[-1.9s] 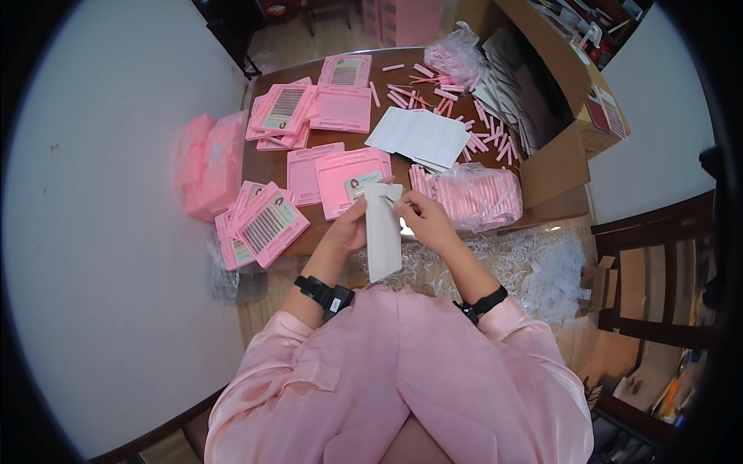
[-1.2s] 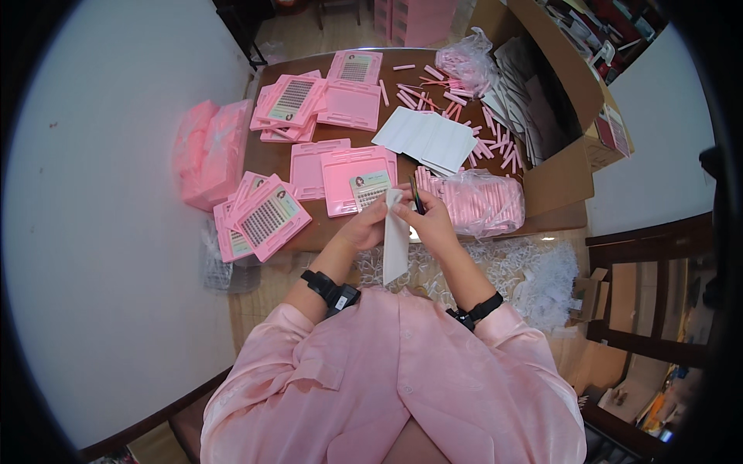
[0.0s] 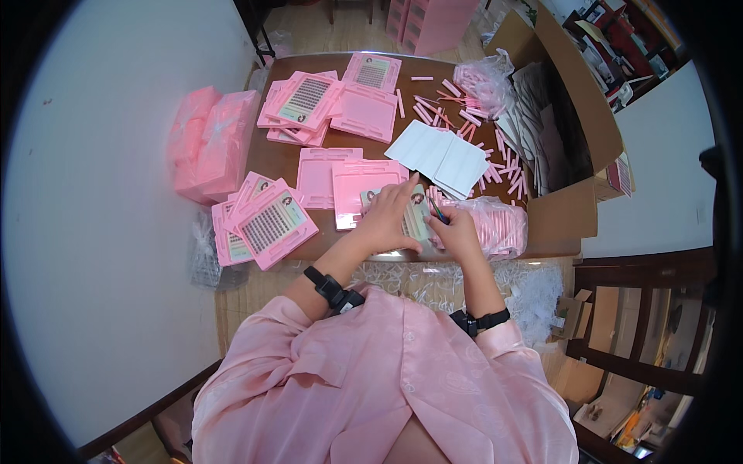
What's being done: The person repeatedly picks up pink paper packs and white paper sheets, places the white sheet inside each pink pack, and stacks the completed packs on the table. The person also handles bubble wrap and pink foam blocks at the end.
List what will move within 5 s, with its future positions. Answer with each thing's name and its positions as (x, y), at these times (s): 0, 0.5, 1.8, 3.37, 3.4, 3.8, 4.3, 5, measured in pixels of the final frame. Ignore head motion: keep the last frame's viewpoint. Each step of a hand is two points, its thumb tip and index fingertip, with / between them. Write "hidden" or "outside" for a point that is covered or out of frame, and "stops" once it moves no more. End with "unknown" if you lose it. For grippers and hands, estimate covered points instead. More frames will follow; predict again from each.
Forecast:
dark tweezers: (439, 212) (492, 243) (422, 197) (425, 219) (425, 220) (436, 223) (451, 229) (436, 242)
white-backed eyelash card: (409, 213) (457, 229) (368, 215) (270, 217) stops
white-backed eyelash card: (373, 205) (373, 205) hidden (409, 256) (411, 258) (396, 252) (416, 277) (398, 263)
pink plastic tray: (366, 190) (353, 153) (368, 213) (269, 218) stops
left hand: (413, 232)/(400, 171) (327, 161)/(317, 158) (331, 219)/(330, 200) (395, 224)/(414, 194) (396, 226)/(416, 195) (372, 220)/(399, 183) (388, 245)/(422, 197) (373, 231)/(393, 202)
right hand: (430, 217)/(432, 219) (481, 242)/(483, 242) (406, 206)/(426, 194) (432, 225)/(427, 228) (431, 226)/(425, 229) (452, 279)/(458, 279) (452, 230)/(452, 236) (441, 256)/(437, 253)

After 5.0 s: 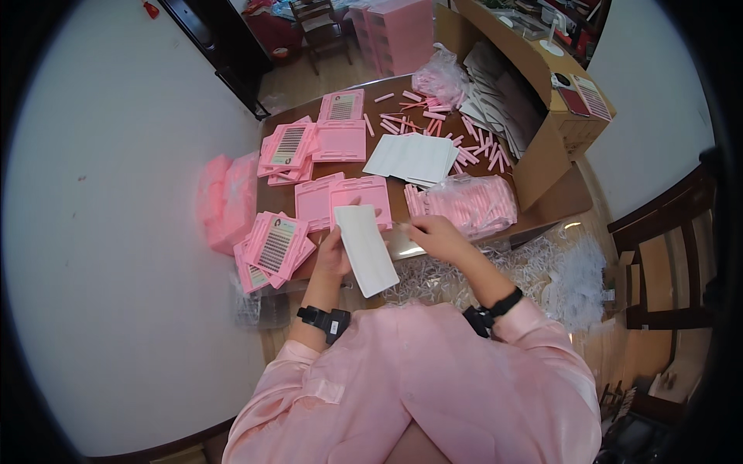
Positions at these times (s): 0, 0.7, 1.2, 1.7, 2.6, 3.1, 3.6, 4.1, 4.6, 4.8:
dark tweezers: (404, 226) (372, 222) (381, 220) (389, 218) (388, 202) (387, 177) (396, 200) (410, 238) (394, 211) (394, 211)
white-backed eyelash card: (366, 249) (378, 255) (322, 228) (354, 216) (363, 210) (288, 241) (279, 238) stops
white-backed eyelash card: hidden hidden hidden hidden (391, 157) (392, 153) (425, 137) (371, 200) (388, 227) (360, 219)
pink plastic tray: (361, 198) (361, 198) (361, 198) (361, 198) (363, 210) (288, 242) (279, 240) stops
left hand: (334, 224)/(356, 201) (354, 227)/(376, 207) (289, 211)/(305, 218) (324, 210)/(330, 219) (339, 221)/(337, 216) (269, 262)/(266, 259) (293, 227)/(286, 224) (333, 171)/(377, 172) (355, 203)/(386, 180) (318, 199)/(353, 174)
right hand: (409, 237)/(412, 238) (379, 224)/(384, 234) (447, 286)/(458, 273) (381, 217)/(383, 215) (388, 203)/(397, 205) (387, 177)/(393, 175) (436, 149)/(432, 156) (406, 231)/(409, 225) (400, 213)/(403, 221) (434, 271)/(445, 270)

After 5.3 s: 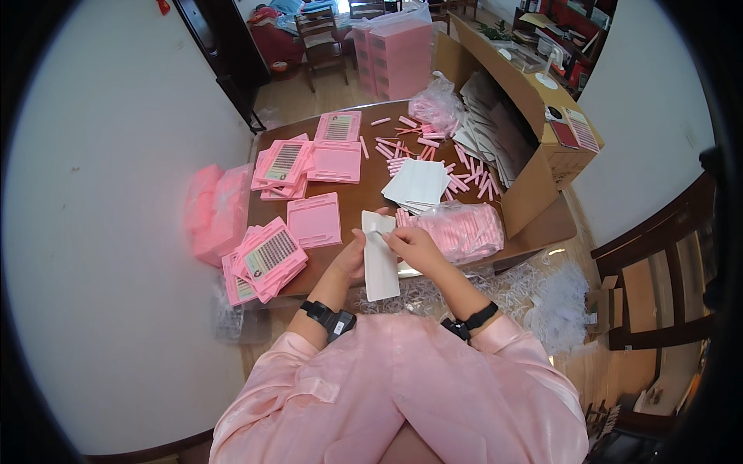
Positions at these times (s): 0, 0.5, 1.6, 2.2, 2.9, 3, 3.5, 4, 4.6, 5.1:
dark tweezers: (385, 235) (410, 234) (393, 226) (414, 230) (434, 234) (441, 226) (397, 225) (388, 231) (428, 189) (412, 213)
white-backed eyelash card: (380, 255) (351, 251) (349, 258) (300, 255) (402, 232) (404, 220) (367, 223) (365, 228) (327, 217) (277, 248)
white-backed eyelash card: hidden hidden hidden hidden hidden hidden hidden hidden (426, 180) (431, 156)
pink plastic tray: (313, 220) (313, 220) (313, 220) (313, 220) (315, 221) (334, 221) (364, 228) (367, 231) (327, 218) (277, 250)
left hand: (351, 230)/(385, 210) (304, 225)/(350, 198) (300, 231)/(349, 205) (302, 236)/(285, 215) (367, 235)/(346, 221) (376, 235)/(361, 227) (332, 236)/(330, 232) (340, 242)/(341, 237) (299, 236)/(296, 230) (257, 264)/(243, 257)
right hand: (386, 237)/(389, 247) (398, 238)/(409, 244) (385, 223)/(397, 231) (441, 300)/(450, 289) (426, 234)/(431, 234) (430, 225)/(434, 225) (392, 227)/(397, 226) (390, 236)/(396, 232) (411, 198)/(441, 182) (417, 184)/(432, 170)

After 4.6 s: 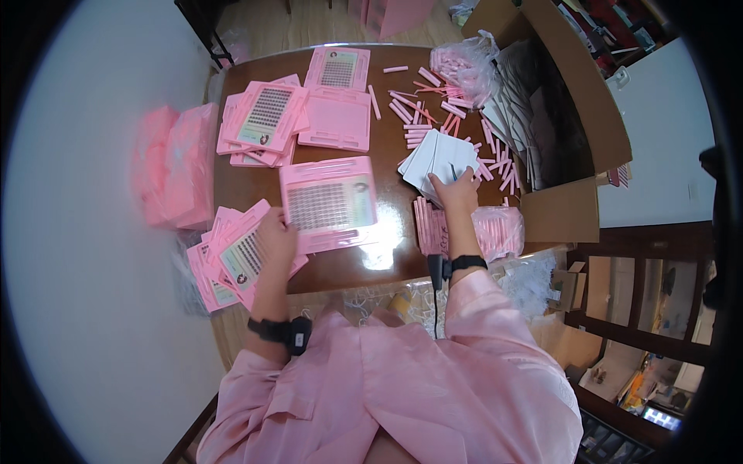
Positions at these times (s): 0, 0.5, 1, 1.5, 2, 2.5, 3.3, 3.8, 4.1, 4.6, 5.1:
dark tweezers: (453, 174) (443, 213) (426, 269) (425, 250) (432, 252) (428, 260) (435, 253) (445, 253) (452, 253) (435, 251) (438, 270)
white-backed eyelash card: (331, 204) (262, 241) (265, 247) stops
white-backed eyelash card: (453, 162) (471, 142) (393, 248) (412, 291) (427, 267) (425, 286) (413, 285) (367, 279) (395, 306) (392, 308) (385, 293)
pink plastic tray: (330, 204) (262, 243) (265, 248) stops
left hand: (290, 225)/(285, 216) (237, 263)/(217, 255) (375, 231)/(358, 186) (399, 281)/(426, 230) (431, 303)/(425, 230) (429, 309)/(428, 210) (402, 296)/(426, 221) (326, 278)/(357, 202) (356, 305)/(400, 220) (348, 309)/(393, 222) (348, 283)/(384, 224)
right hand: (432, 181)/(468, 168) (452, 176)/(464, 155) (423, 280)/(414, 243) (434, 259)/(427, 257) (437, 255)/(434, 266) (433, 258)/(430, 273) (441, 260)/(441, 258) (455, 302)/(458, 294) (449, 260)/(449, 252) (431, 255)/(433, 252) (434, 285)/(433, 276)

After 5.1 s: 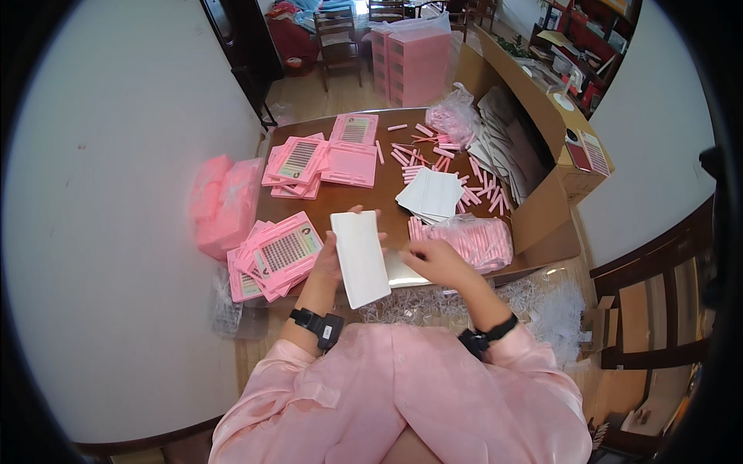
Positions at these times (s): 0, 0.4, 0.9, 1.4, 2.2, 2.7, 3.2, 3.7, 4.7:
dark tweezers: (412, 253) (371, 241) (398, 244) (421, 247) (475, 274) (496, 263) (440, 211) (432, 222) (411, 234)
white-backed eyelash card: (361, 258) (376, 268) (338, 227) (398, 222) (429, 253) (439, 259) (400, 235) (402, 247) (306, 230)
pink plastic tray: (351, 164) (351, 164) (351, 164) (351, 164) (351, 164) (379, 189) (399, 237) (401, 247) (307, 232)
left hand: (327, 231)/(361, 207) (355, 239)/(379, 222) (327, 208)/(326, 195) (399, 209)/(394, 191) (379, 191)/(365, 202) (359, 195)/(365, 195) (371, 228)/(383, 225) (372, 233)/(382, 231) (291, 241)/(296, 235)
right hand: (407, 263)/(411, 262) (376, 245)/(375, 249) (457, 330)/(466, 325) (411, 253)/(412, 254) (462, 278)/(464, 286) (481, 265)/(488, 261) (433, 214)/(437, 206) (432, 228)/(433, 216) (402, 238)/(408, 225)

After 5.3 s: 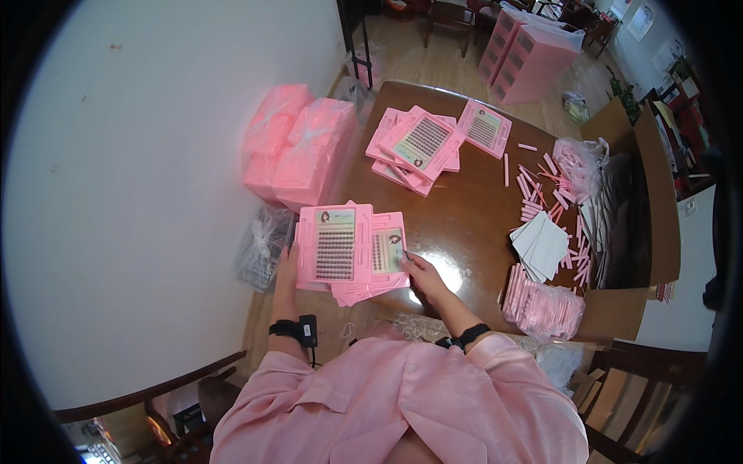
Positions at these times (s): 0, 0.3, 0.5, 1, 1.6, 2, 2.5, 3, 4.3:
dark tweezers: (407, 259) (407, 244) (426, 227) (445, 275) (452, 302) (448, 302) (446, 293) (438, 288) hidden
white-backed eyelash card: (384, 251) (386, 233) (406, 218) (410, 221) (410, 221) (410, 221) (410, 221) (410, 221) hidden
white-backed eyelash card: (334, 244) (340, 221) (358, 214) (359, 215) (359, 215) (359, 215) (359, 215) (359, 215) hidden
pink plastic tray: (382, 252) (385, 234) (405, 219) (409, 221) (409, 221) (409, 221) (409, 221) (409, 221) hidden
pink plastic tray: (334, 246) (340, 222) (358, 215) (358, 217) (358, 217) (358, 217) (358, 217) (358, 217) hidden
stack of pink eyelash trays: (349, 258) (354, 238) (372, 227) (370, 225) (370, 225) (370, 225) (370, 225) (370, 225) hidden
left hand: (296, 243)/(292, 241) (315, 234)/(323, 233) (332, 226)/(335, 222) (301, 242)/(299, 243) (311, 179)/(302, 172) (303, 175)/(301, 174) (296, 186)/(293, 184) (277, 277)/(277, 278) (319, 281)/(315, 281)
right hand: (402, 258)/(399, 256) (395, 244)/(394, 243) (419, 227)/(419, 228) (452, 269)/(446, 280) (447, 295)/(451, 305) (445, 290)/(450, 304) (441, 290)/(446, 298) (433, 285)/(440, 293) (530, 308)/(548, 306)

